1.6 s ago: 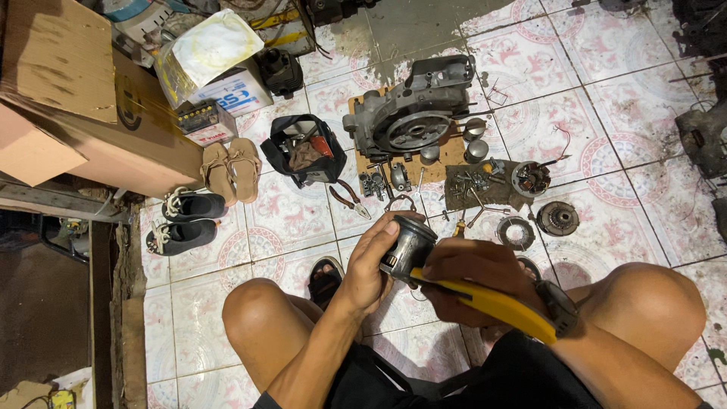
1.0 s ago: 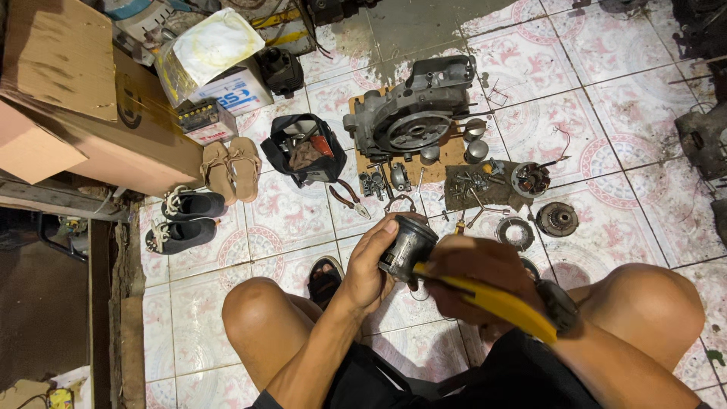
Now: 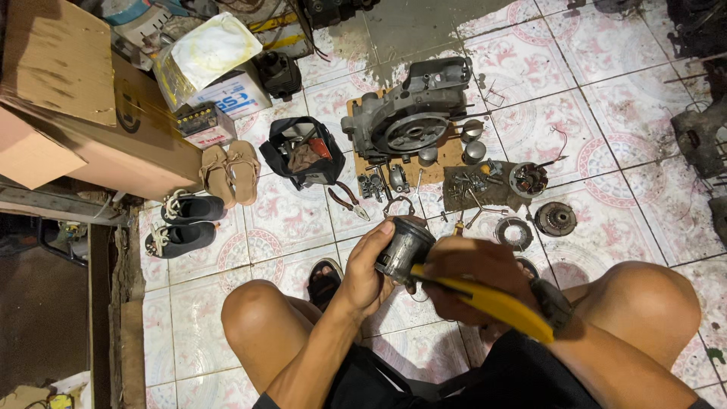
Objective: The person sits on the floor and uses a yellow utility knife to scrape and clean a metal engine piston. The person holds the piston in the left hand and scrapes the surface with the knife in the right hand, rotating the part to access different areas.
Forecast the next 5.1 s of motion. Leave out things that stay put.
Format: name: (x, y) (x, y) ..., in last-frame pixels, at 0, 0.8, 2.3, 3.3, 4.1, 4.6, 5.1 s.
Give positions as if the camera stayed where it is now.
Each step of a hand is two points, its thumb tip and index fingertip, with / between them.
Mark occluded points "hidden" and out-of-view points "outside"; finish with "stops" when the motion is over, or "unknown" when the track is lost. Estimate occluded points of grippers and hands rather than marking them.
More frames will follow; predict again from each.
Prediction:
left hand: (391, 225)/(418, 222) (390, 220)/(417, 230) (390, 218)/(417, 244) stops
right hand: (427, 292)/(427, 277) (428, 283)/(430, 272) (423, 291)/(426, 282) (446, 313)/(431, 271) (427, 285)/(426, 282) (424, 284)/(427, 276) (431, 279)/(430, 269)

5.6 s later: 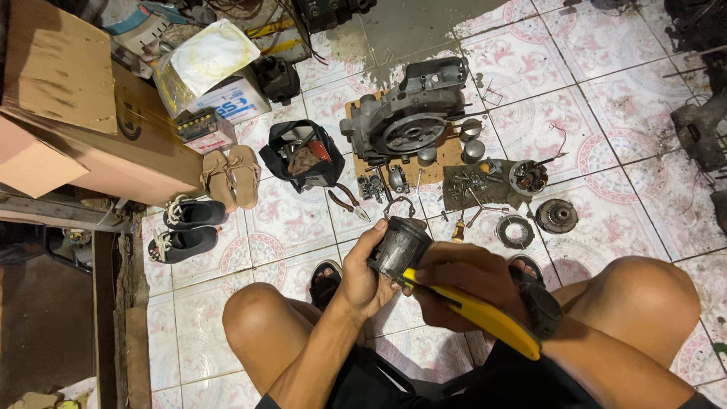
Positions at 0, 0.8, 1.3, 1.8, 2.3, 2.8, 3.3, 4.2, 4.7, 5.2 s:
metal engine piston: (400, 250) (400, 251) (398, 253) (397, 250) (396, 250) (398, 250) (397, 249) (391, 245) (400, 247) (418, 260)
yellow utility knife: (475, 310) (475, 311) (482, 300) (481, 301) (471, 309) (478, 303) (468, 317) (488, 277) (474, 296) (490, 303)
left hand: (382, 215)/(416, 244) (383, 224)/(423, 232) (386, 219)/(417, 247) (383, 221)/(414, 248) (383, 217)/(410, 245) (384, 221)/(411, 247) (386, 223)/(409, 228) (374, 225)/(401, 207) (385, 224)/(413, 212) (405, 239)/(431, 227)
right hand: (415, 288)/(419, 284) (418, 292)/(421, 279) (424, 281)/(429, 280) (423, 276)/(428, 267) (419, 287)/(419, 278) (421, 282)/(422, 273) (411, 294)/(415, 290) (429, 259)/(433, 244) (434, 273)/(442, 262) (453, 282)/(457, 273)

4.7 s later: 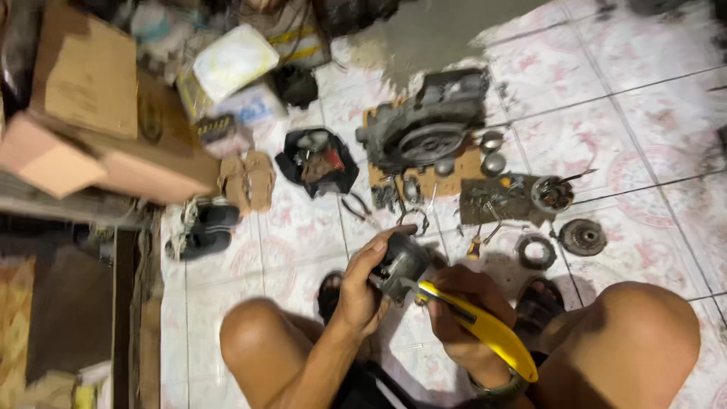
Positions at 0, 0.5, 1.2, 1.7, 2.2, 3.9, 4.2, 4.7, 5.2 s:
metal engine piston: (400, 267) (418, 284) (416, 286) (413, 289) (410, 292) stops
yellow utility knife: (479, 327) (496, 340) (460, 363) (456, 365) (465, 357) (456, 363) (456, 363) (458, 362) (452, 365)
left hand: (383, 243)/(415, 228) (404, 261)/(434, 247) (404, 268)/(431, 251) (400, 270)/(427, 253) (397, 270)/(429, 257) stops
right hand: (435, 299)/(445, 287) (454, 315)/(460, 302) (425, 344)/(438, 329) (418, 338)/(422, 352) (429, 339)/(438, 323) (421, 353)/(424, 358) (421, 337)/(430, 329) (420, 337)/(430, 327) (420, 344)/(430, 334)

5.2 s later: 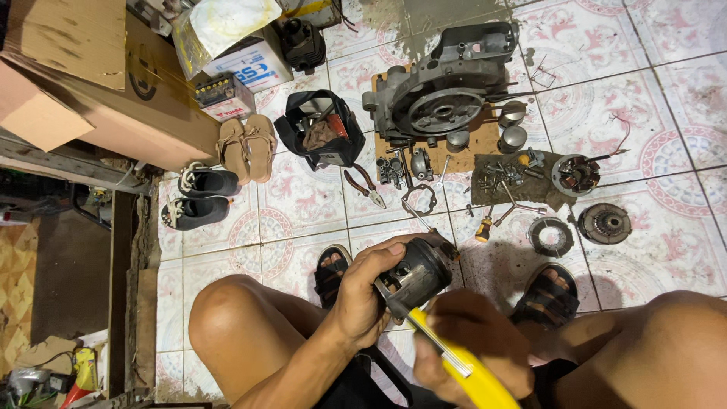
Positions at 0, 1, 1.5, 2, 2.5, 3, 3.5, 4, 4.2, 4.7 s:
yellow utility knife: (457, 361) (453, 364) (467, 356) (458, 362) (464, 354) (475, 351) (467, 353) (466, 353) (466, 355) (462, 362)
left hand: (400, 249)/(438, 242) (399, 247)/(433, 242) (397, 246)/(436, 242) (397, 243)/(434, 246) (393, 242)/(426, 251) (393, 241)/(424, 253) (394, 241)/(427, 258) (396, 245)/(427, 241) (397, 245)/(427, 239) (395, 245)/(426, 233)
right hand: (420, 333)/(433, 322) (417, 329)/(431, 323) (423, 327)/(439, 313) (415, 332)/(432, 324) (427, 327)/(440, 315) (433, 318)/(446, 310) (428, 325)/(443, 313) (430, 323)/(442, 313) (426, 326)/(440, 315) (421, 331)/(433, 318)

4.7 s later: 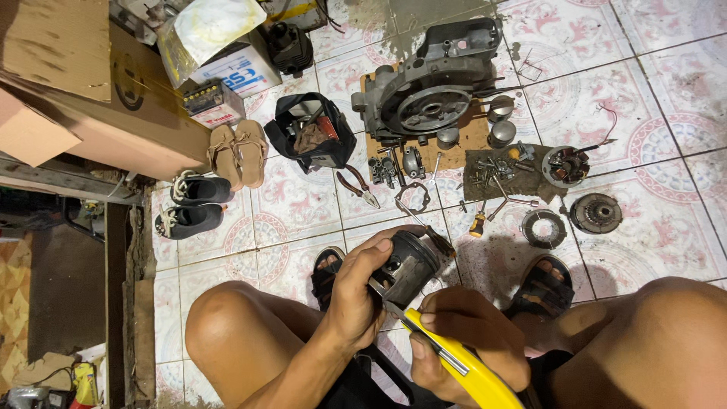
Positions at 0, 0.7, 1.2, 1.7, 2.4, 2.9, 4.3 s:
metal engine piston: (403, 269) (400, 269) (402, 278) (404, 279) (407, 286) (402, 288) (400, 292)
yellow utility knife: (458, 359) (459, 360) (479, 351) (493, 351) (496, 349) (487, 356) (480, 364)
left hand: (389, 245)/(420, 232) (386, 245)/(417, 229) (384, 249)/(424, 236) (390, 253)/(424, 236) (398, 265)/(427, 238) (393, 268)/(422, 249) (385, 270)/(418, 253)
right hand: (417, 330)/(427, 316) (427, 325)/(438, 328) (438, 321)/(456, 324) (450, 311)/(463, 310) (448, 313)/(458, 310) (446, 319)/(456, 308) (443, 333)/(459, 322)

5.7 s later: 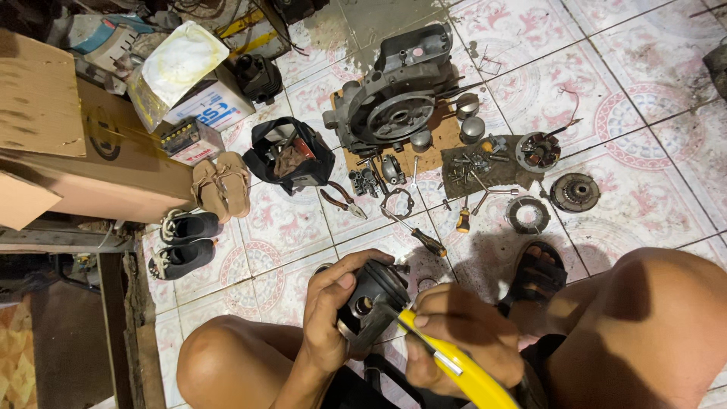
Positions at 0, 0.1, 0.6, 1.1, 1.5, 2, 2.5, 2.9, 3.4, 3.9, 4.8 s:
left hand: (351, 282)/(390, 264) (352, 283)/(390, 263) (356, 284)/(391, 260) (355, 280)/(389, 260) (357, 281)/(390, 261) (353, 285)/(391, 263) (352, 287)/(392, 265) (355, 288)/(394, 270) (355, 290)/(392, 269) (354, 298)/(391, 269) (347, 309)/(388, 269)
right hand: (415, 341)/(420, 318) (420, 334)/(424, 317) (422, 336)/(426, 316) (417, 331)/(424, 315) (420, 331)/(427, 318) (421, 333)/(430, 315) (419, 335)/(428, 321) (421, 334)/(430, 318) (418, 335)/(426, 318) (414, 341)/(426, 323) (410, 347)/(424, 336)

